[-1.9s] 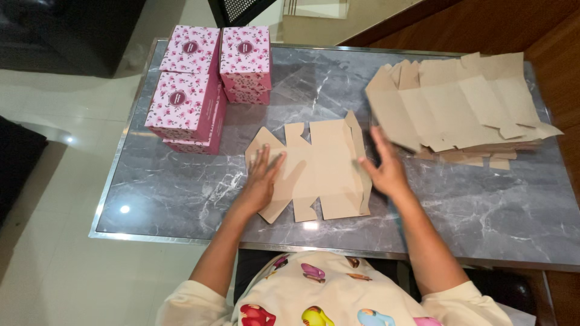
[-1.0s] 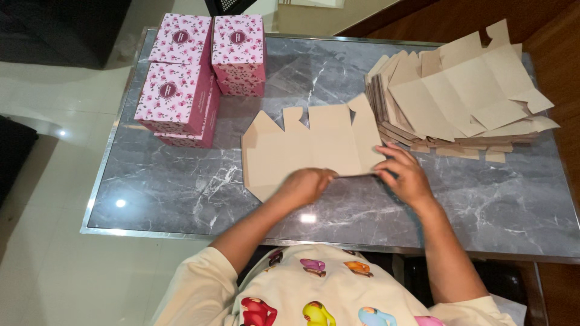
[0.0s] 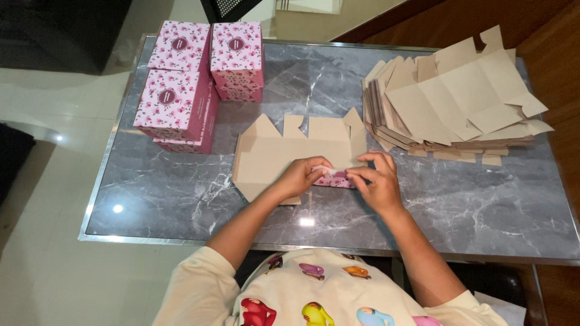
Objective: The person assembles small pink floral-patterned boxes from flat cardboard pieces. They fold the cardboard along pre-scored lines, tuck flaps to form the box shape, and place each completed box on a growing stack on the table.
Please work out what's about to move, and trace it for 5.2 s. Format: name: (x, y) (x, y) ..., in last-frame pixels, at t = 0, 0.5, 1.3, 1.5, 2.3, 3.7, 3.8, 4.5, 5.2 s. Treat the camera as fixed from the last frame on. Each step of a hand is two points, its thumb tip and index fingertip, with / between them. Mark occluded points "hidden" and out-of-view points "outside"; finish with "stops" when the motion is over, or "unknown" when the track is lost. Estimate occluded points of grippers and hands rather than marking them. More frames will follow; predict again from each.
pink floral cardboard box: (304, 158) (312, 161) (314, 171) (309, 183) (313, 153) (351, 141) (348, 142) (339, 141) (337, 109)
left hand: (326, 172)/(329, 172) (315, 200)/(321, 196) (328, 165)/(331, 174) (330, 154)/(336, 176) (334, 153)/(341, 156) (324, 162)/(329, 154) (318, 157)/(327, 147) (318, 151)/(326, 145) (326, 159)/(339, 148)
right hand: (349, 179)/(349, 173) (362, 154)/(377, 126) (374, 160)/(382, 137) (367, 168)/(368, 137) (373, 163)/(383, 147) (380, 136)/(387, 116) (380, 131)/(385, 114) (353, 143)/(358, 140) (343, 158)/(343, 147)

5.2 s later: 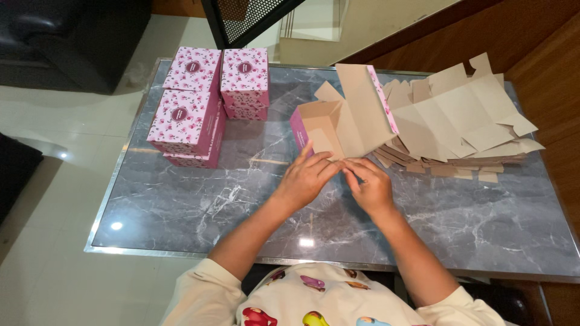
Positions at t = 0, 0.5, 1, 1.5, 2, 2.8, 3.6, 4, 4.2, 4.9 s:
pink floral cardboard box: (339, 125) (337, 154) (319, 152) (316, 151) (351, 143) (321, 174) (324, 173) (325, 175) (328, 174) (307, 166)
left hand: (329, 172)/(341, 162) (295, 151)/(312, 141) (305, 163)/(322, 160) (317, 167)/(330, 163) (332, 221)/(340, 206) (305, 170)/(291, 141) (294, 161)/(293, 154) (295, 164)/(295, 163) (294, 169)/(296, 157) (283, 183)/(277, 142)
right hand: (345, 171)/(345, 160) (336, 182)/(364, 155) (358, 158)/(345, 153) (342, 165)/(343, 166) (342, 162)/(347, 154) (342, 193)/(340, 176) (350, 179)/(347, 170) (348, 180)/(347, 169) (354, 181)/(359, 163) (349, 176)/(350, 162)

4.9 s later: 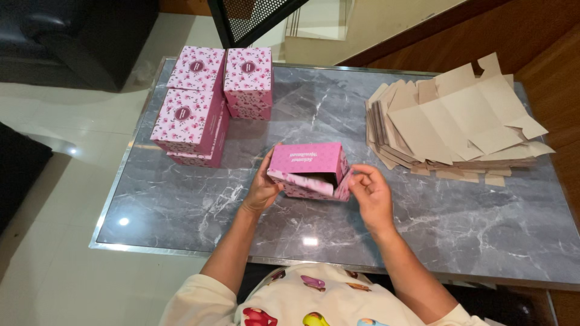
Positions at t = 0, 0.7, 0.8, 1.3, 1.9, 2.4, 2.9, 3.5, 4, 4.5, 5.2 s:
pink floral cardboard box: (309, 169) (309, 168) (312, 168) (313, 163) (313, 177) (285, 154) (241, 127) (244, 123) (245, 127) stops
left hand: (285, 186)/(279, 145) (286, 182)/(282, 141) (289, 181)/(286, 141) (290, 168)/(286, 138) (290, 166)/(280, 140) (281, 192)/(262, 148) (265, 156)/(243, 131) (256, 149)/(239, 128) (216, 165)/(218, 166) (248, 160)/(247, 170) (326, 167)/(324, 171)
right hand: (352, 180)/(352, 166) (335, 192)/(348, 160) (337, 186)/(343, 161) (334, 180)/(337, 160) (334, 171)/(336, 155) (314, 138)/(314, 129) (283, 105)/(284, 97) (273, 103)/(273, 92) (359, 140)/(363, 123) (405, 155)/(415, 134) (429, 146)/(429, 133)

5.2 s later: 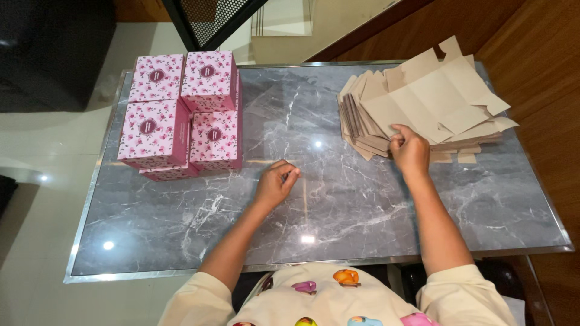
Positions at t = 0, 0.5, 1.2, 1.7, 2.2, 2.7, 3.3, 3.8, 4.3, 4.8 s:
pink floral cardboard box blank: (437, 98) (435, 97) (323, 171) (304, 207) (308, 205) (314, 205) (299, 205) (298, 203) (308, 191) (309, 184)
left hand: (298, 171)/(297, 175) (322, 175)/(321, 178) (252, 183)/(254, 164) (239, 195)/(227, 171) (276, 190)/(257, 157) (330, 211)/(323, 200) (278, 204)/(257, 171) (297, 263)/(311, 219) (292, 210)/(289, 187) (292, 211)/(281, 175)
right hand: (396, 139)/(394, 127) (390, 125)/(390, 124) (345, 180)/(350, 163) (375, 190)/(376, 166) (310, 217)/(312, 188) (319, 218)/(318, 191) (317, 209)/(320, 184) (330, 206)/(334, 176) (375, 223)/(357, 205) (349, 218)/(351, 205)

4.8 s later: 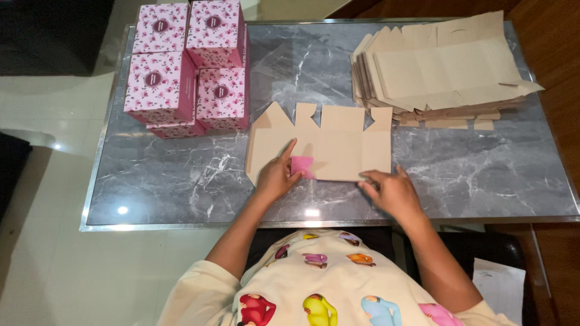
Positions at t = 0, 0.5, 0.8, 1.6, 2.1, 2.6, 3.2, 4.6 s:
pink floral cardboard box blank: (321, 151) (318, 155) (314, 158) (307, 153) (305, 155) (314, 158) (319, 160) (346, 132)
left hand: (301, 178)/(292, 140) (309, 170)/(300, 151) (304, 190)/(322, 175) (326, 170)/(330, 167) (331, 178)/(342, 177) (333, 192)/(339, 181) (328, 138)/(343, 145) (325, 144)/(326, 130)
right hand: (361, 187)/(364, 174) (389, 173)/(376, 156) (387, 201)/(375, 190) (355, 178)/(359, 175) (349, 186)/(347, 170) (380, 145)/(388, 121) (395, 160)/(388, 155) (370, 140)/(379, 132)

